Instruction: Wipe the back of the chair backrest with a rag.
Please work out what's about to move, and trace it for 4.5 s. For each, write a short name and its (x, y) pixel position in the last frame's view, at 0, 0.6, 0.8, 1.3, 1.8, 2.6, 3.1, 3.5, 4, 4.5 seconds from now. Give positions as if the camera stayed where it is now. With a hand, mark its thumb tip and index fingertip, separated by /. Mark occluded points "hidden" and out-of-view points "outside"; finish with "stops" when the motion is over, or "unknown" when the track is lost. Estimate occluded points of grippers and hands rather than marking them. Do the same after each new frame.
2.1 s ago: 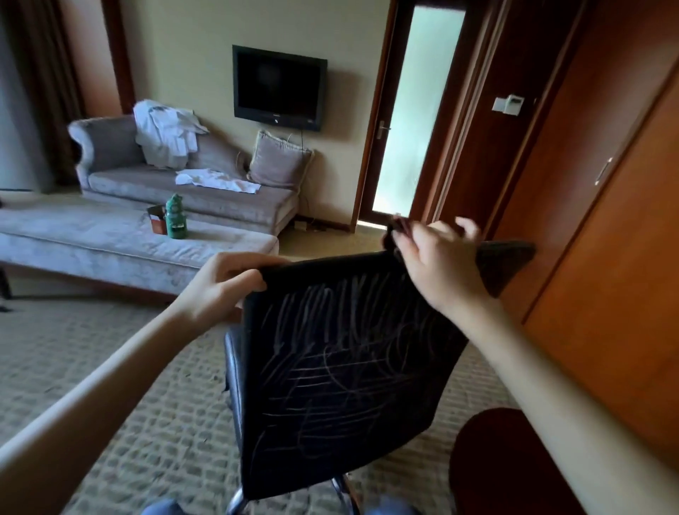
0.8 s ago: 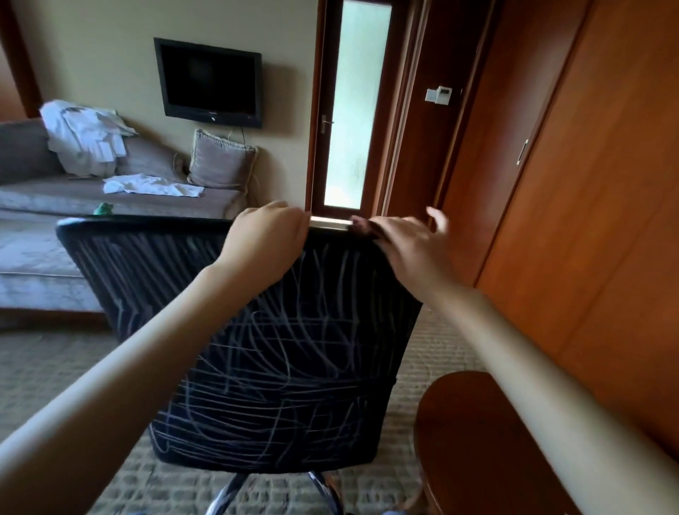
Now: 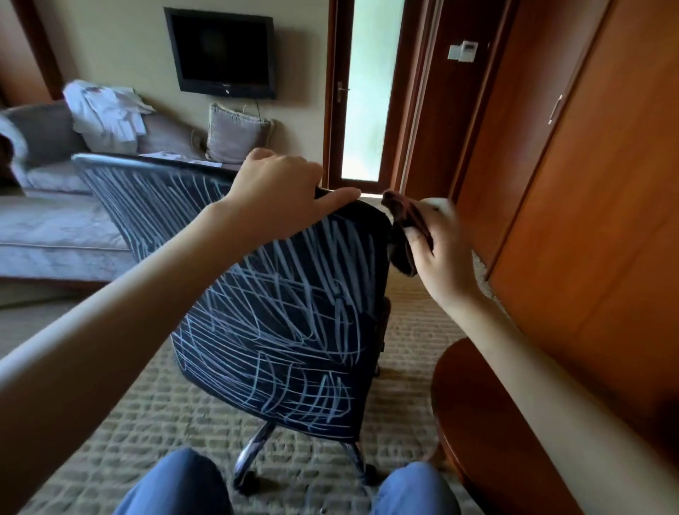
black swivel office chair: (276, 319) (273, 325) (268, 328) (262, 327) (246, 319) (228, 310) (213, 306) stops
dark brown rag with pink edge: (403, 230) (323, 299) (315, 357) (299, 313) (264, 299) (232, 351) (232, 323) (233, 349) (234, 318) (223, 330)
left hand: (362, 190)/(312, 194) (301, 219)/(283, 211) (286, 221)/(272, 212) (261, 233)/(230, 211) (212, 276)/(210, 234) (184, 280)/(201, 280) (174, 271)/(188, 273) (159, 268)/(178, 267) (167, 271)/(181, 271) (177, 271)/(188, 273)
right hand: (411, 217)/(403, 203) (328, 302)/(328, 294) (327, 360)/(320, 353) (297, 317)/(293, 311) (263, 309)/(261, 300) (240, 347)/(234, 340) (245, 318)/(234, 308) (244, 353)/(235, 340) (242, 321)/(237, 310) (232, 325)/(226, 313)

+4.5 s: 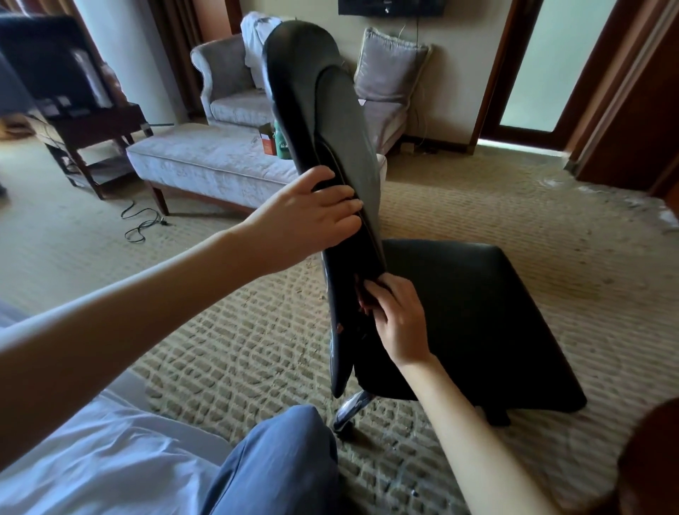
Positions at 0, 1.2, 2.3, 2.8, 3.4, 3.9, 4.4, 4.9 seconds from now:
black swivel office chair: (359, 265) (386, 295) (396, 311) (454, 359) (498, 325) (495, 324) (491, 327) (484, 314)
dark brown rag with pink edge: (364, 296) (378, 347) (570, 230) outside outside outside outside outside
left hand: (330, 216)/(342, 222) (363, 222)/(360, 232) (418, 263)/(396, 274) (617, 116)/(642, 23) outside outside outside (651, 25)/(574, 61)
right hand: (375, 294)/(370, 277) (388, 325)/(393, 320) (559, 212)/(571, 201) outside outside outside outside outside

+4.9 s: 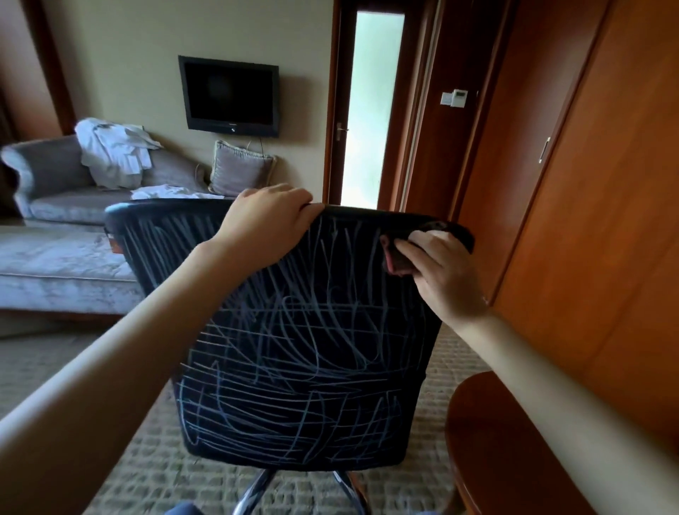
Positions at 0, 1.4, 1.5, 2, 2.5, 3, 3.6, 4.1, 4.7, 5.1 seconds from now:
black swivel office chair: (297, 345) (303, 343) (305, 343) (308, 344) (310, 343) stops
dark brown rag with pink edge: (401, 253) (358, 245) (355, 289) (329, 285) (309, 258) (315, 280) (294, 272) (294, 222) (243, 234) (223, 267)
left hand: (323, 200)/(310, 207) (328, 193)/(311, 215) (298, 194)/(286, 212) (284, 201)/(269, 215) (276, 199)/(274, 212) (242, 210)/(244, 205) (232, 210)/(232, 226) (226, 214)/(238, 203) (191, 211)/(215, 213) (192, 213)/(213, 208)
right hand: (417, 250)/(406, 238) (370, 240)/(361, 230) (368, 269)/(360, 267) (345, 261)/(334, 264) (331, 253)/(316, 240) (329, 258)/(319, 262) (307, 253)/(300, 249) (311, 211)/(300, 210) (262, 223)/(253, 219) (236, 237)/(233, 238)

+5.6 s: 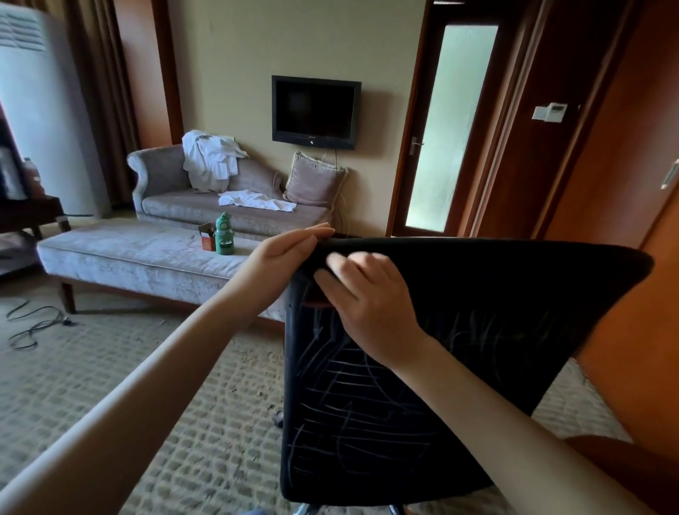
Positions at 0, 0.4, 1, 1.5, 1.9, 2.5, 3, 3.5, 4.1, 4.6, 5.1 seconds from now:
dark brown rag with pink edge: (315, 289) (298, 280) (287, 349) (383, 390) (388, 407) (439, 416) (435, 419) (445, 372) (333, 326) (466, 317) (332, 376)
left hand: (313, 239)/(334, 228) (300, 232)/(327, 239) (302, 240)/(322, 243) (379, 416)/(364, 388) (386, 420)/(369, 426) (352, 433)/(362, 428) (435, 426)/(415, 447) (354, 326)/(327, 283) (303, 267)/(310, 276) (312, 274)/(320, 275) (322, 283)/(327, 285)
right hand: (324, 266)/(325, 265) (306, 263)/(308, 258) (296, 331)/(303, 341) (376, 376)/(376, 366) (392, 404)/(387, 392) (456, 399)/(433, 389) (456, 413)/(436, 394) (439, 369)/(452, 381) (333, 317)/(341, 318) (455, 309)/(479, 292) (342, 346)/(334, 348)

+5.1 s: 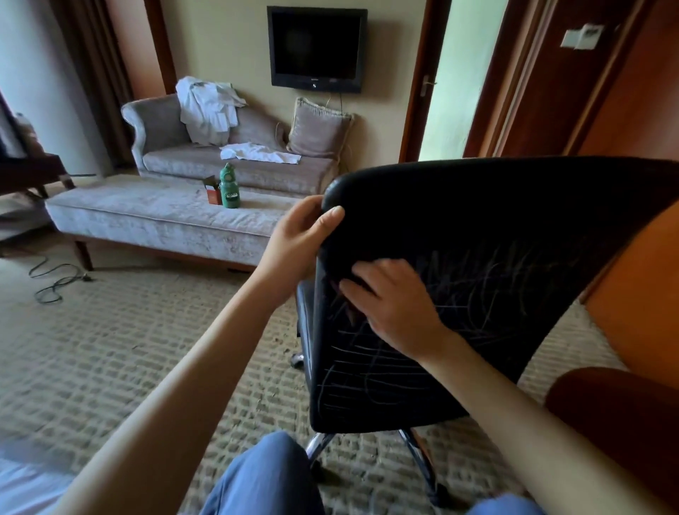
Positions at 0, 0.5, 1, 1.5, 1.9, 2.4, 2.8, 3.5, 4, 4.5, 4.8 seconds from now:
black swivel office chair: (446, 303) (439, 301) (442, 302) (442, 300) (439, 300) (439, 298) (433, 297) (427, 296) (427, 298) stops
dark brown rag with pink edge: (350, 303) (315, 288) (306, 260) (373, 255) (377, 271) (396, 252) (398, 246) (398, 306) (428, 308) (459, 286) (454, 305)
left hand: (338, 209)/(343, 212) (340, 209)/(345, 214) (350, 206)/(346, 211) (345, 209)/(347, 217) (324, 203)/(334, 211) (354, 224)/(328, 203) (340, 217)/(318, 197) (327, 210)/(305, 191) (322, 210)/(304, 194) (321, 209)/(304, 191) (371, 200)/(334, 134)
right hand: (360, 273)/(351, 277) (321, 277)/(321, 284) (314, 284)/(309, 292) (394, 238)/(377, 232) (389, 268)/(374, 260) (419, 241)/(397, 227) (426, 238)/(403, 222) (425, 307)/(405, 298) (458, 304)/(438, 294) (489, 277)/(466, 260) (488, 305)/(467, 294)

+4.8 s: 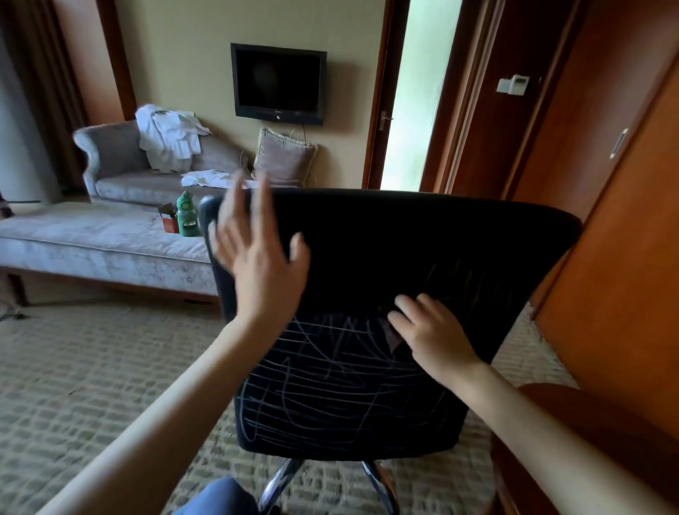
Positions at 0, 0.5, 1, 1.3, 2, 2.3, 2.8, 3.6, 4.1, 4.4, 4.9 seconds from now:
black swivel office chair: (363, 327) (360, 326) (351, 323) (347, 322) (345, 323) (340, 324) (330, 322) stops
dark brown rag with pink edge: (393, 331) (391, 329) (411, 323) (413, 328) (471, 278) (445, 344) (443, 324) (430, 353) (456, 328) (460, 355) (412, 324)
left hand: (297, 236)/(259, 175) (375, 188)/(368, 195) (353, 186)/(352, 191) (340, 182)/(338, 190) (366, 186)/(364, 189) (468, 213)/(439, 207) (444, 208)/(416, 200) (420, 207)/(397, 192) (415, 200)/(388, 194) stops
right hand: (423, 331)/(403, 320) (420, 331)/(400, 318) (442, 322)/(422, 312) (447, 330)/(427, 322) (486, 272)/(474, 250) (472, 351)/(452, 332) (470, 333)/(450, 316) (453, 344)/(440, 348) (486, 315)/(467, 318) (484, 360)/(467, 341) (438, 310)/(418, 313)

